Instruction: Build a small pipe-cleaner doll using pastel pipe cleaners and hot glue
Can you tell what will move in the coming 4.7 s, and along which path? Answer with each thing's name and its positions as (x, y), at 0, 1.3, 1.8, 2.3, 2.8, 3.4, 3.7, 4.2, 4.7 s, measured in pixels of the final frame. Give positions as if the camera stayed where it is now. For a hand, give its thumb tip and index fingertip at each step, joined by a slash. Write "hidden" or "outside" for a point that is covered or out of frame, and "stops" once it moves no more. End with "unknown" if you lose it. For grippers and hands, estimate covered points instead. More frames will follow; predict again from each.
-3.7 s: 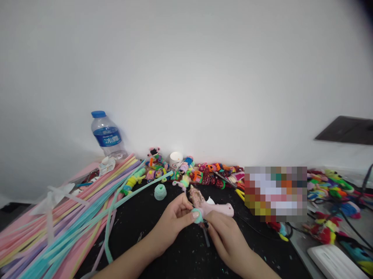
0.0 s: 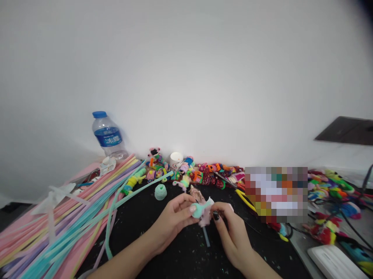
mint green pipe-cleaner coil: (198, 210) (182, 190) (184, 193) (185, 195) (185, 194) (184, 193) (183, 192) (179, 188) (195, 208)
pink hot glue gun: (206, 210) (219, 215) (218, 212) (217, 211) (216, 211) (215, 212) (212, 213) (211, 207) (205, 207)
left hand: (197, 207)/(197, 204) (179, 188)/(179, 184) (182, 190)/(183, 187) (183, 191)/(185, 187) (182, 191)/(184, 187) (182, 189)/(183, 186) (181, 189)/(182, 186) (175, 184)/(176, 182) (194, 203)/(194, 200)
right hand: (217, 215)/(210, 213) (211, 216)/(209, 212) (211, 217)/(211, 218) (210, 216)/(212, 218) (210, 216)/(212, 219) (209, 219)/(212, 222) (208, 220)/(210, 222) (216, 215)/(210, 201) (215, 217)/(210, 197)

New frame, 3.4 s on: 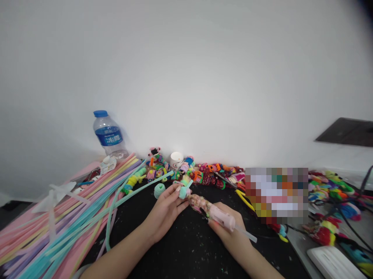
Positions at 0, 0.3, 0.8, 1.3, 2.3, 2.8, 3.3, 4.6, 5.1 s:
mint green pipe-cleaner coil: (184, 192) (183, 192) (179, 187) (194, 208) (198, 215) (197, 210) (193, 205) (191, 201) (190, 201)
pink hot glue gun: (214, 212) (211, 213) (211, 207) (205, 207) stops
left hand: (182, 189)/(183, 185) (181, 188)/(182, 185) (175, 184)/(176, 182) (194, 203)/(194, 200) (200, 218)/(197, 208) (198, 212)/(194, 205) (195, 206)/(189, 200) (190, 200)/(187, 195) (189, 200)/(186, 194)
right hand: (209, 219)/(211, 221) (208, 220)/(210, 222) (215, 215)/(209, 201) (215, 216)/(210, 197) (218, 217)/(208, 210) (216, 217)/(207, 213) (211, 219)/(203, 216) (206, 226)/(196, 209) (205, 228)/(194, 210)

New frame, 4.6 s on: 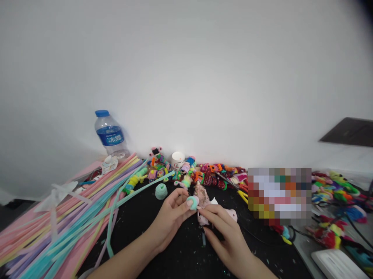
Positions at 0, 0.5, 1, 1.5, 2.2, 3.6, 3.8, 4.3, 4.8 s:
left hand: (192, 201)/(189, 196) (191, 200)/(188, 195) (189, 198)/(186, 193) (189, 199)/(187, 193) (190, 199)/(188, 193) (197, 208)/(193, 201) (191, 201)/(189, 194) (190, 201)/(189, 193) (189, 199)/(187, 192)
right hand: (208, 228)/(198, 210) (207, 229)/(196, 211) (209, 227)/(197, 210) (208, 228)/(197, 210) (206, 231)/(194, 210) (204, 240)/(192, 227) (212, 237)/(200, 216) (208, 239)/(197, 209) (208, 241)/(199, 208)

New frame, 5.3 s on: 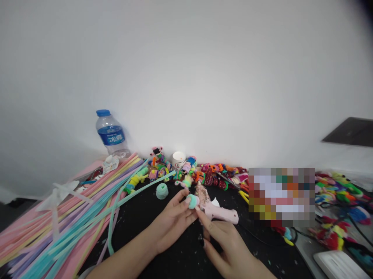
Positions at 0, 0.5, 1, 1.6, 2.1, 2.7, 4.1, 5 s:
left hand: (191, 201)/(190, 193) (190, 198)/(189, 192) (191, 201)/(190, 193) (192, 203)/(190, 194) (193, 204)/(187, 204) (191, 198)/(188, 197) (192, 198)/(189, 194) (192, 199)/(190, 194)

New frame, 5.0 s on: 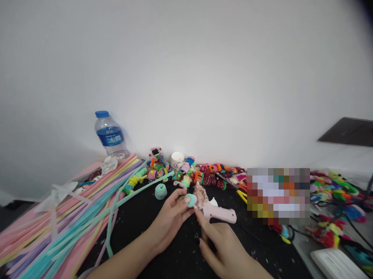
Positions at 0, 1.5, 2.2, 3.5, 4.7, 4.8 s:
right hand: (203, 241)/(193, 209) (210, 233)/(201, 207) (210, 237)/(203, 207) (209, 239)/(201, 205) stops

